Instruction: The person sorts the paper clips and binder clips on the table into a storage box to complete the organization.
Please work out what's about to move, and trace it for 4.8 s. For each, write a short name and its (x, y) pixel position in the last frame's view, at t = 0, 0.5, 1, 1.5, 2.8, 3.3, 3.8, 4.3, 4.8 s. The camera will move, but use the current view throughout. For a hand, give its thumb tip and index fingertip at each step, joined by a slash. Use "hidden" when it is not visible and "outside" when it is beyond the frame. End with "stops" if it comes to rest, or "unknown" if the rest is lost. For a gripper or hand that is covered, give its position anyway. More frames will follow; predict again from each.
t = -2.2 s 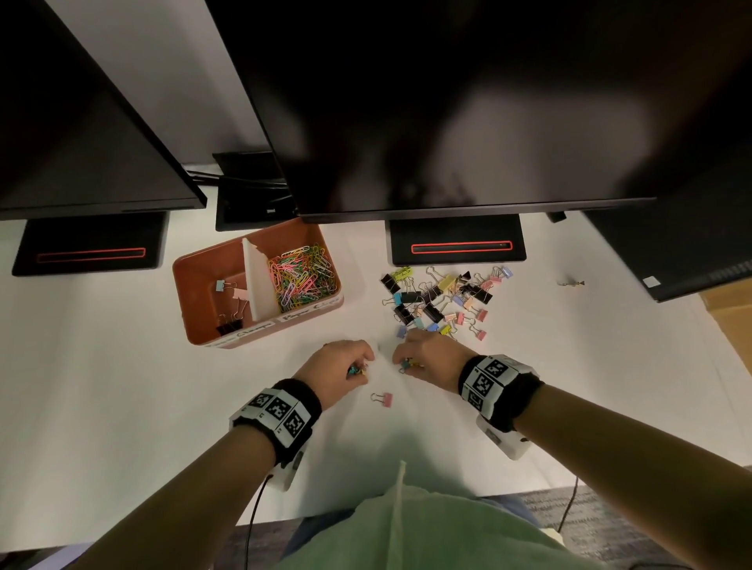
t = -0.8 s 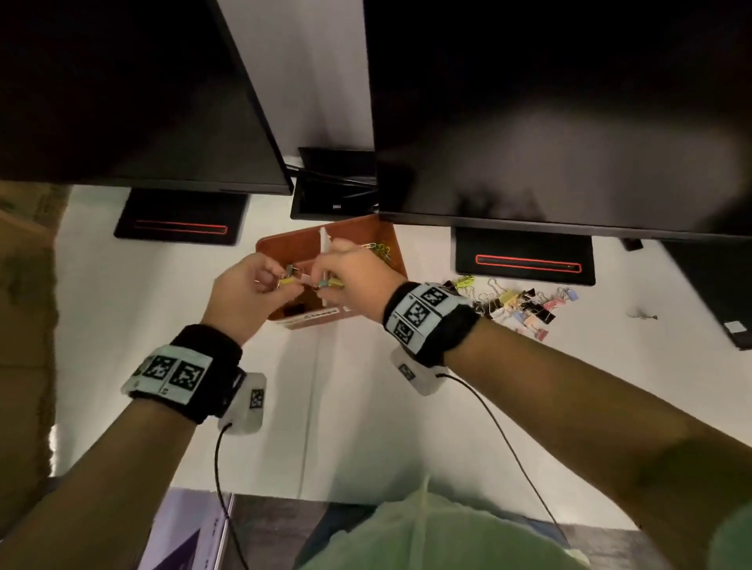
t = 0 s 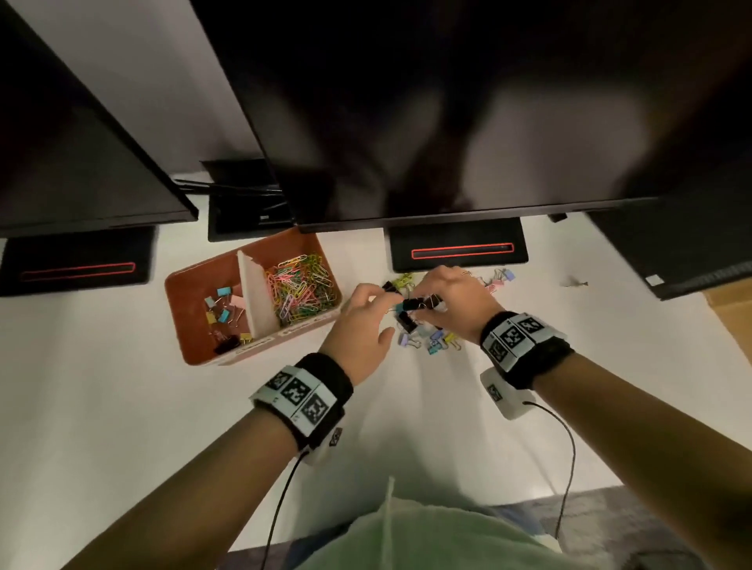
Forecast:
lime green binder clip: (403, 281) (403, 281) (403, 281) (403, 281) (403, 281) (403, 281) (403, 281) (408, 281) (392, 311)
left hand: (387, 327)/(402, 297) (377, 315)/(401, 297) (388, 341)/(401, 313) (420, 344)/(424, 322) (168, 302)/(186, 296) (344, 330)/(353, 319) (405, 359)/(409, 351) (411, 306)/(422, 274) (394, 318)/(395, 316)
right hand: (415, 316)/(412, 296) (417, 344)/(407, 313) (416, 351)/(419, 339) (447, 320)/(449, 306) (190, 324)/(192, 296) (407, 314)/(398, 291) (448, 326)/(435, 295) (453, 319)/(444, 318) (454, 330)/(441, 322)

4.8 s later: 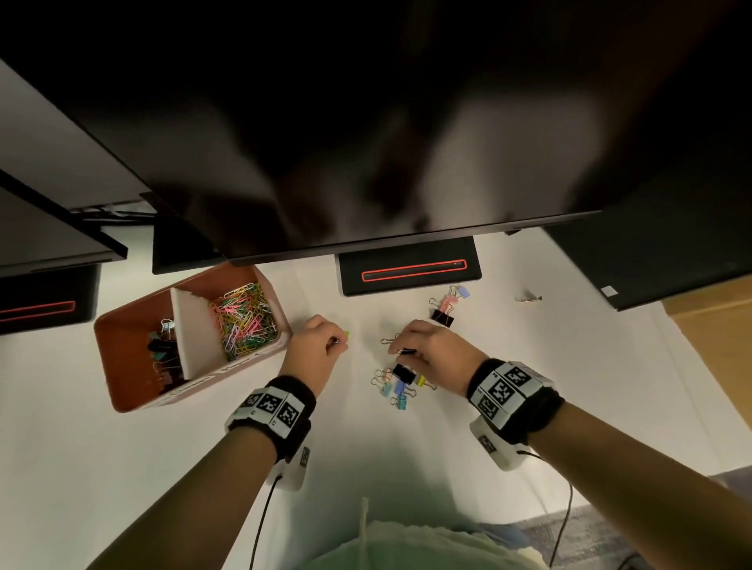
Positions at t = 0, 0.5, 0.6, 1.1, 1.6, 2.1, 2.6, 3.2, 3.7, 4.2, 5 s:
lime green binder clip: (344, 336) (203, 354) (144, 349) hidden hidden hidden hidden hidden hidden hidden hidden
black binder clip: (404, 373) (404, 373) (404, 373) (404, 373) (404, 373) (404, 373) (404, 373) (404, 373) (404, 373) (404, 373) (365, 371)
bunch of blue binder clips: (396, 391) (396, 391) (396, 391) (396, 391) (396, 391) (392, 378) (365, 366) (271, 366) hidden hidden hidden
left hand: (343, 346)/(344, 343) (194, 374)/(196, 368) (132, 364)/(128, 359) (65, 352)/(90, 339) (345, 381)/(342, 341) (400, 388)/(393, 349) (372, 373)/(371, 356) (282, 373)/(282, 358) (62, 324)/(115, 326) (286, 376)/(295, 361) (375, 382)/(370, 356)
right hand: (401, 356)/(389, 348) (282, 379)/(269, 370) (214, 381)/(204, 373) (127, 383)/(115, 333) (410, 376)/(404, 335) (420, 389)/(412, 336) (413, 369)/(410, 357) (346, 360)/(338, 356) (123, 379)/(116, 343) (375, 348)/(364, 336) (439, 380)/(436, 382)

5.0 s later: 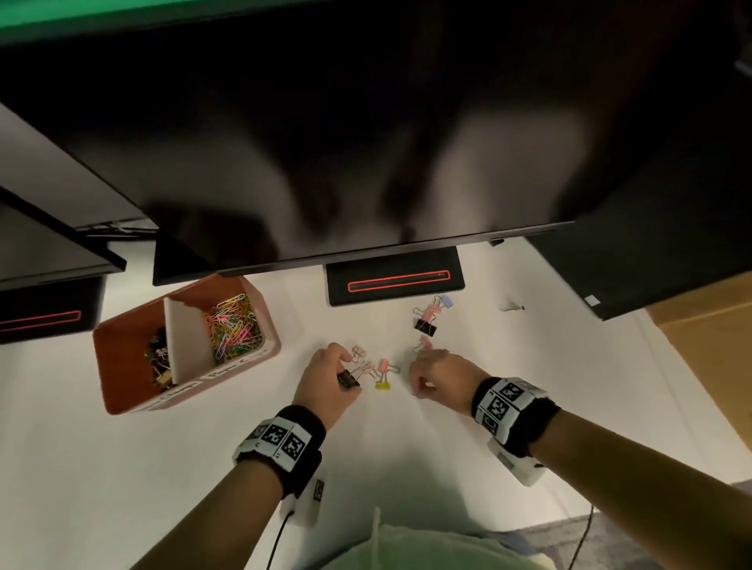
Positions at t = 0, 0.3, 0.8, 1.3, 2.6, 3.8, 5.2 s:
black binder clip: (348, 378) (337, 364) (340, 363) (337, 374) hidden hidden hidden
black binder clip: (425, 327) (425, 327) (425, 327) (425, 327) (425, 327) (421, 334) (341, 353)
light blue binder clip: (445, 302) (445, 302) (445, 302) (445, 302) (445, 302) (445, 302) (420, 339)
small pale binder clip: (512, 308) (512, 308) (512, 308) (512, 308) (512, 308) (492, 316) hidden
pink binder clip: (425, 343) (425, 343) (425, 343) (425, 343) (425, 343) hidden (356, 357)
left hand: (357, 389)/(352, 365) (352, 361)/(355, 344) (357, 364)/(350, 359) (350, 382)/(361, 353) (68, 331)/(119, 342) (422, 344)/(432, 330) (356, 358)/(348, 353)
right hand: (420, 389)/(418, 390) (400, 372)/(376, 354) (397, 370)/(396, 365) (387, 386)/(371, 376) (116, 369)/(115, 349) (495, 319)/(490, 318) (412, 347)/(408, 348)

